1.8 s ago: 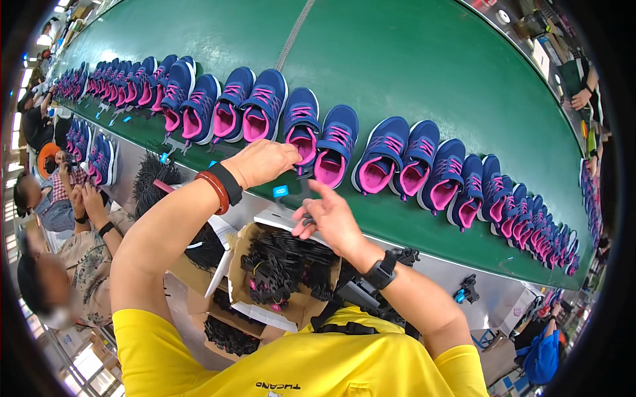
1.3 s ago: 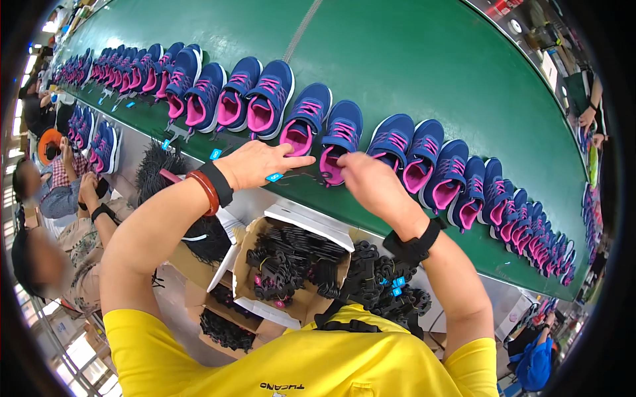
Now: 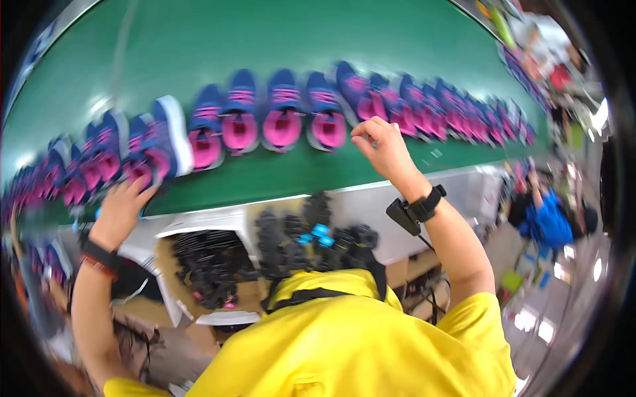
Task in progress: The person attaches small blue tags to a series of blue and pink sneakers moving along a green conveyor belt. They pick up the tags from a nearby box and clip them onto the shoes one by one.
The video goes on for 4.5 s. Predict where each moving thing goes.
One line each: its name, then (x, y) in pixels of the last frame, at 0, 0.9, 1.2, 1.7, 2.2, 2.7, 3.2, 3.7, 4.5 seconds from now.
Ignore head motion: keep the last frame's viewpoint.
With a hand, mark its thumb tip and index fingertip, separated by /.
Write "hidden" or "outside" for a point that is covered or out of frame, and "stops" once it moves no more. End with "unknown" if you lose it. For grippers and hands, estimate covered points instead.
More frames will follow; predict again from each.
navy and pink sneaker: (141, 151) (114, 156) stops
navy and pink sneaker: (169, 139) (140, 137) stops
navy and pink sneaker: (207, 127) (199, 131) (195, 131) (192, 133) (191, 127) (185, 129) (182, 134) (181, 128) (165, 124)
navy and pink sneaker: (240, 111) (240, 111) (240, 111) (240, 111) (240, 111) (222, 108) (218, 108) (220, 114) (203, 112)
navy and pink sneaker: (282, 110) (282, 110) (282, 110) (282, 110) (282, 110) (282, 110) (282, 110) (282, 110) (256, 110)
black hanger with blue tag: hidden (405, 190) (244, 189) (223, 193) (205, 202) (211, 173) (212, 169) (186, 187) hidden
left hand: (135, 207)/(153, 188) (201, 177)/(204, 165) (199, 176)/(202, 163) (197, 175)/(201, 166) (192, 173)/(203, 155) (189, 188)/(203, 168) (186, 188)/(198, 171) (178, 179)/(191, 161) (252, 157)/(258, 144)
right hand: (356, 141)/(358, 138) (409, 189)/(410, 189) (248, 194)/(251, 190) (221, 191)/(225, 190) (204, 197)/(203, 206) (243, 152)/(239, 145) (233, 161)/(232, 151) (369, 140)/(372, 134) (442, 211)/(446, 207)

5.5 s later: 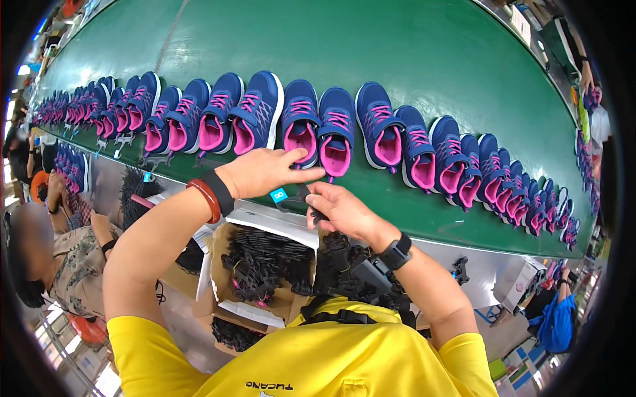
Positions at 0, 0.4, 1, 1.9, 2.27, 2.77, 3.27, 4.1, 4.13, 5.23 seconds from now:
navy and pink sneaker: (379, 126) (379, 126) (379, 126) (375, 121) (369, 124) (367, 122) (367, 119) (357, 134) (356, 134) (366, 133)
navy and pink sneaker: (415, 148) (415, 148) (415, 148) (415, 148) (415, 148) (415, 148) (415, 148) (404, 136) stops
black hanger with blue tag: (297, 198) (309, 189) (309, 186) hidden hidden hidden hidden (306, 189) stops
black hanger with blue tag: hidden hidden hidden (465, 265) (464, 268) (369, 191) (352, 196) (359, 182) (359, 182) (347, 192)
left hand: (286, 176)/(313, 163) (280, 181)/(301, 169) (278, 181)/(295, 171) (352, 154)/(365, 139) (354, 162)/(363, 151) (357, 165)/(364, 155) (350, 175)/(378, 156) (337, 187)/(354, 178) (337, 188)/(353, 178) (362, 190)/(386, 180)
right hand: (305, 197)/(304, 205) (344, 185)/(341, 171) (336, 173)/(338, 171) (473, 275)/(479, 265) (473, 277)/(477, 273) (384, 201)/(379, 197) (373, 201)/(368, 205) (395, 190)/(399, 181) (394, 190)/(398, 181) (489, 216)/(494, 213)

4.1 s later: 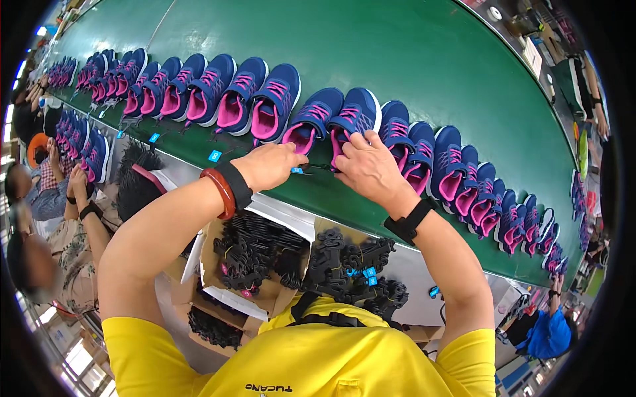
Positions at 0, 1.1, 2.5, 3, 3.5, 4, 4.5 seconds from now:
navy and pink sneaker: (311, 120) (333, 122) (313, 111) stops
navy and pink sneaker: (354, 123) (366, 130) (353, 119) stops
navy and pink sneaker: (395, 135) (395, 135) (375, 136) (377, 135) (360, 137) (356, 137) (362, 141)
navy and pink sneaker: (418, 158) (418, 158) (418, 158) (418, 158) (404, 154) (403, 147) (404, 148)
black hanger with blue tag: (312, 169) (295, 173) (273, 164) stops
black hanger with blue tag: hidden hidden (398, 205) (388, 208) (379, 193) (376, 192) (391, 205)
left hand: (284, 167)/(303, 161) (299, 166)/(326, 159) (359, 174)/(366, 166) (353, 185)/(379, 177) (334, 180)/(350, 176) (333, 180)/(346, 177) (325, 184)/(363, 175)
right hand: (340, 175)/(345, 167) (449, 218)/(455, 215) (383, 211)/(384, 192) (378, 206)/(367, 196) (401, 197)/(401, 190) (387, 194)/(392, 187) (432, 206)/(434, 192)

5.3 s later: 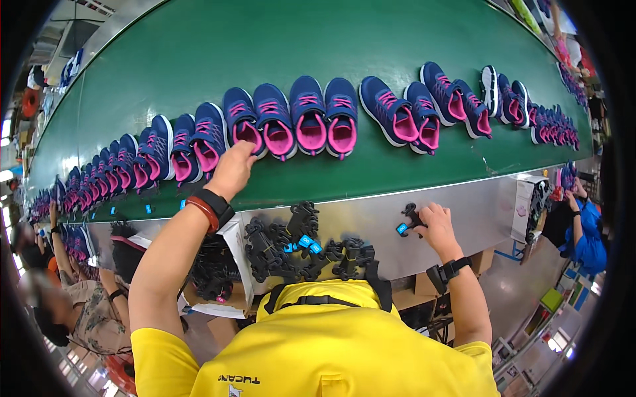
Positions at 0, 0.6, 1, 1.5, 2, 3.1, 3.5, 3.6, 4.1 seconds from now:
navy and pink sneaker: (242, 121) (240, 125) (238, 126) (235, 125) (227, 132) stops
navy and pink sneaker: (274, 120) (274, 120) (274, 120) (274, 120) (262, 122) (262, 116) (259, 122) stops
black hanger with blue tag: (410, 220) (270, 175) (258, 182) (246, 185) (243, 169) (243, 179) (241, 181) stops
left hand: (253, 159)/(254, 146) (244, 163)/(247, 153) (245, 163)/(245, 156) (240, 168)/(252, 152) (224, 179)/(242, 164) (223, 186)/(242, 165) (257, 170)/(271, 155) (280, 166)/(290, 145) (312, 166)/(316, 154)
right hand: (417, 231)/(422, 218) (281, 182)/(283, 177) (263, 188)/(261, 189) (253, 188)/(253, 186) (280, 159)/(276, 154) (264, 150)/(263, 150) (417, 191)/(422, 185) (436, 214)/(441, 203) (444, 227)/(452, 214)

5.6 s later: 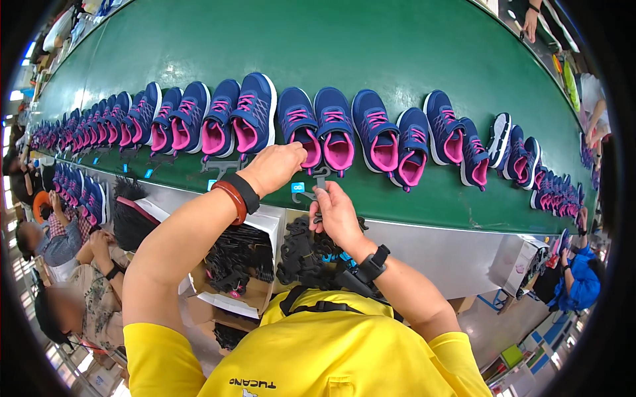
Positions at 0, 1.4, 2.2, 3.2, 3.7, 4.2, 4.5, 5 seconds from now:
navy and pink sneaker: (298, 126) (292, 129) (304, 125) (397, 150) stops
navy and pink sneaker: (334, 129) (333, 119) (339, 129) (424, 162) stops
black hanger with blue tag: (314, 190) (315, 172) hidden hidden hidden hidden hidden hidden
bundle of black hangers with blue tags: (320, 233) (320, 233) (373, 241) (470, 239) (478, 249) (479, 259) (473, 262) (468, 303)
thin yellow rubber band: hidden hidden hidden hidden hidden (489, 273) (484, 282) (488, 294)
left hand: (298, 167)/(299, 160) (287, 178)/(302, 169) (320, 175)/(342, 165) (475, 284)/(478, 245) (490, 270)/(488, 250) (492, 281)/(486, 277) (483, 287)/(477, 276) (471, 314)/(484, 301)
right hand: (313, 192)/(310, 195) (335, 166)/(339, 164) (388, 246)/(379, 229) (476, 272)/(480, 243) (499, 288)/(499, 255) (485, 284)/(493, 278) (487, 293)/(485, 291) (497, 282)/(495, 278)

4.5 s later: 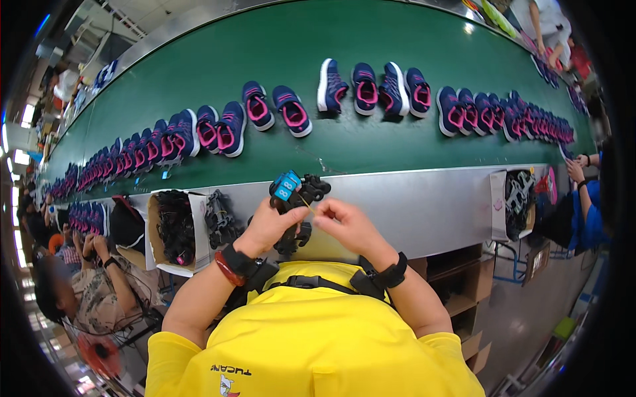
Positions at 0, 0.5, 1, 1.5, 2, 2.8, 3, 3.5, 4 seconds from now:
navy and pink sneaker: (208, 129) (208, 129) (208, 129) (208, 129) (208, 129) (199, 119) (200, 114) (226, 97) (227, 105)
navy and pink sneaker: (231, 129) (231, 129) (231, 129) (231, 129) (231, 129) (230, 128) (230, 115) (259, 104) (260, 104)
navy and pink sneaker: (257, 105) (257, 105) (257, 105) (257, 105) (257, 105) (257, 105) (254, 103) (282, 95) (286, 96)
navy and pink sneaker: (292, 110) (292, 110) (292, 110) (292, 110) (292, 110) (290, 106) (278, 93) (305, 90) (307, 95)
bundle of black hangers with blue tags: (298, 191) (354, 250) (368, 216) (398, 222) (377, 201) (385, 190) stops
black hanger with blue tag: hidden hidden hidden hidden hidden hidden hidden (300, 116) (248, 154)
thin yellow rubber band: (306, 203) (366, 234) hidden hidden hidden hidden hidden hidden hidden
left hand: (307, 209)/(305, 203) (338, 258)/(354, 239) (360, 229)/(357, 214) (387, 235)/(392, 208) (257, 183)/(255, 169) (225, 160)/(224, 147) (232, 144)/(227, 136) (245, 136)/(245, 113) (235, 139)/(235, 133)
right hand: (316, 217)/(317, 215) (374, 215)/(367, 211) (429, 268)/(428, 270) (399, 232)/(390, 217) (386, 201)/(392, 194) (302, 140)/(284, 123) (275, 125)/(260, 110) (296, 124)/(297, 115) (246, 147)/(245, 152)

